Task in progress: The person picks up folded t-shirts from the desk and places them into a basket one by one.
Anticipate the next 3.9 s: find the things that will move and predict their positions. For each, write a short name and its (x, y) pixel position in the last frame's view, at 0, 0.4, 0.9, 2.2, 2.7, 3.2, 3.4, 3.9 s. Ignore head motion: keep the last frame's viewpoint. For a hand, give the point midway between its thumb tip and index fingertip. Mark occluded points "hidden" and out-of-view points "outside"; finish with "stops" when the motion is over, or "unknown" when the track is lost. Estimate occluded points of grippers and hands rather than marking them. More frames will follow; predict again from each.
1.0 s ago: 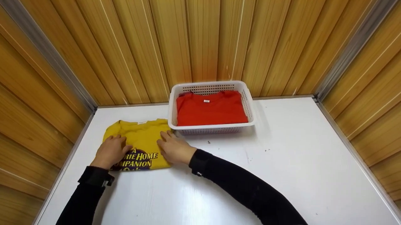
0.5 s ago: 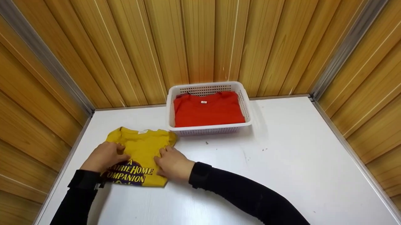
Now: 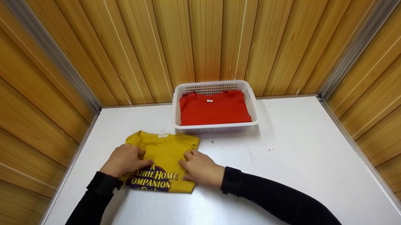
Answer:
folded yellow printed t-shirt: (160, 162) (190, 162) (224, 162) (217, 164) (219, 167) (219, 166) (218, 161) (218, 135)
left hand: (149, 164) (175, 166) (202, 167) (190, 143) (193, 145) (190, 146) (190, 139) (187, 123)
right hand: (185, 174) (220, 169) (255, 165) (245, 142) (244, 142) (247, 140) (250, 135) (261, 117)

